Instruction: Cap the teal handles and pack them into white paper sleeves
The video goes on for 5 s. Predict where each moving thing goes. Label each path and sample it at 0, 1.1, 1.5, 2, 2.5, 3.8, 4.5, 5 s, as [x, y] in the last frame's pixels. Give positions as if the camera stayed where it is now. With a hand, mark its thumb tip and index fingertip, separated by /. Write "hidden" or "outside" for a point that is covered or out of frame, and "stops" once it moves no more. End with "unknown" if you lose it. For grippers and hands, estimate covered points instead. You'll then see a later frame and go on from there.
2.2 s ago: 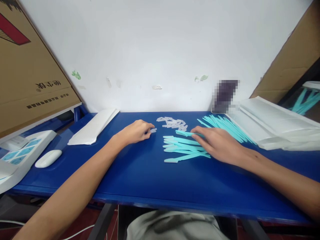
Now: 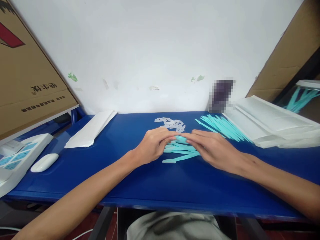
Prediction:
bundle of capped teal handles: [182, 150] [182, 151] [182, 151] [186, 134] [200, 135] [197, 138] [214, 127] [196, 139]
white paper sleeve: [92, 129] [92, 129] [92, 129] [92, 129] [92, 129] [92, 129] [98, 125] [116, 105]
left hand: [173, 138]/[181, 135] [180, 164]/[180, 140] [179, 156]/[185, 150] [178, 132]/[186, 119] [240, 110]/[245, 119] [238, 123]/[239, 127] [104, 122]/[91, 113] [107, 92]/[131, 97]
right hand: [189, 142]/[179, 138] [188, 160]/[183, 144] [188, 156]/[186, 151] [181, 143]/[183, 143] [182, 140]/[189, 148] [182, 147]/[184, 145] [191, 129]/[203, 141] [182, 142]/[196, 148]

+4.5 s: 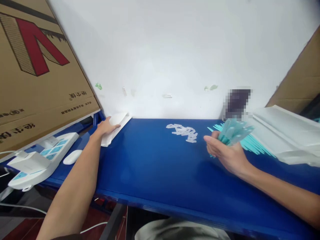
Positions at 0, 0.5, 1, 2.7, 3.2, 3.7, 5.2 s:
bundle of capped teal handles: [229, 135] [209, 147] [201, 148] hidden hidden hidden hidden
white paper sleeve: [115, 127] [136, 111] [161, 124] [168, 130] [249, 127] [307, 125] [296, 128]
left hand: [120, 125]/[110, 116] [127, 99]/[146, 104] [164, 122]/[166, 114] [165, 130]/[168, 117] [237, 139]/[273, 161] [153, 120]/[151, 124] [149, 124]/[150, 125]
right hand: [204, 136]/[217, 149] [194, 148]/[209, 156] [209, 152]/[214, 157] [185, 84]/[190, 88] unknown

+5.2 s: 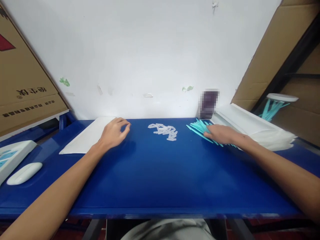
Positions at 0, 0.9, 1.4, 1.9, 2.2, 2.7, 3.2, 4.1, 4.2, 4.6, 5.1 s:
batch of teal handles: [213, 134] [174, 157] [179, 158] [177, 159] [175, 158] [175, 159] stops
left hand: [129, 125]/[131, 127] [158, 148]/[161, 144] [162, 164]/[168, 150] [163, 161]/[163, 143] [162, 162]/[163, 160] [156, 158]/[158, 158] [159, 161]/[161, 155] [161, 164]/[163, 153] [161, 165]/[165, 153] [162, 168]/[167, 156] [160, 168]/[166, 158]
right hand: [203, 132]/[210, 136] [181, 157]/[183, 159] [188, 146]/[179, 148] [180, 158]/[177, 158] [179, 156]/[177, 155] [179, 162]/[179, 164] [180, 162]/[178, 162] [181, 155]/[177, 154] [181, 155]/[177, 154] [182, 152]/[180, 155] [183, 152]/[179, 152]

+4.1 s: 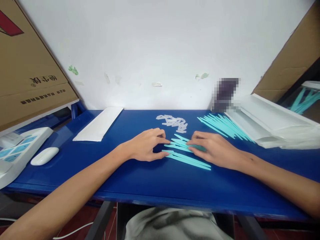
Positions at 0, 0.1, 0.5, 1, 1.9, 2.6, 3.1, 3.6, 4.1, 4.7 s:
teal handle: hidden hidden hidden hidden hidden hidden [206, 132] [193, 135] [188, 140] hidden
left hand: [170, 155]/[172, 144] [170, 157]/[174, 145] [170, 159]/[175, 148] [168, 159]/[175, 150] [167, 141]/[170, 135] [174, 142]/[179, 138] [167, 134]/[168, 133] [169, 136]/[169, 137] [172, 148]/[177, 141] [173, 152]/[182, 146]
right hand: [191, 148]/[186, 147] [191, 148]/[186, 147] [192, 144]/[189, 147] [193, 145]/[189, 145] [194, 140]/[195, 142] [208, 127]/[209, 127] [212, 135]/[213, 137] [199, 138]/[200, 139] [192, 143]/[188, 140] [188, 159]/[180, 141]

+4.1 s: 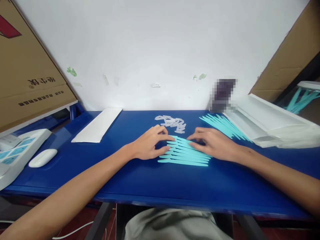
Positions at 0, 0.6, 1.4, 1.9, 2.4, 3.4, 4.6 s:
left hand: [171, 148]/[176, 141] [171, 153]/[181, 147] [169, 150]/[179, 143] [169, 149]/[178, 138] [168, 147]/[177, 137] stops
right hand: [191, 143]/[186, 140] [186, 159]/[178, 141] [187, 152]/[177, 138] [187, 152]/[176, 137] [187, 161]/[176, 141] [187, 153]/[178, 145] [214, 126]/[217, 126]

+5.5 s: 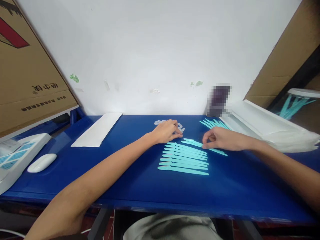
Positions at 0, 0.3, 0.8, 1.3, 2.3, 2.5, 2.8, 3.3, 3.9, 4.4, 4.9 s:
pair of teal handles: [203, 145] [193, 143] [194, 142] [193, 138] [191, 128] [192, 127] [193, 127] [192, 127] [202, 127] [208, 133] [201, 136]
clear plastic cap: [179, 135] [168, 133] [165, 134] [166, 136] [164, 126] [164, 124] [163, 124] [179, 131] [184, 134] [185, 135] [182, 139]
left hand: [183, 136]/[182, 135] [170, 135]/[169, 134] [164, 138]/[160, 138] [165, 140]/[165, 139] [165, 128]/[165, 124] [164, 125]/[164, 119] [163, 124]/[165, 121] [180, 132]/[178, 131] [182, 137]/[180, 134] [184, 139]/[184, 138] [188, 146]/[183, 138]
right hand: [201, 149]/[206, 150] [192, 145]/[196, 146] [195, 143]/[201, 146] [194, 139]/[197, 139] [196, 132]/[194, 130] [195, 131]/[192, 127] [195, 131]/[192, 129] [188, 130]/[185, 133] [189, 130]/[189, 134] [187, 132]/[188, 135] [182, 138]/[183, 141]

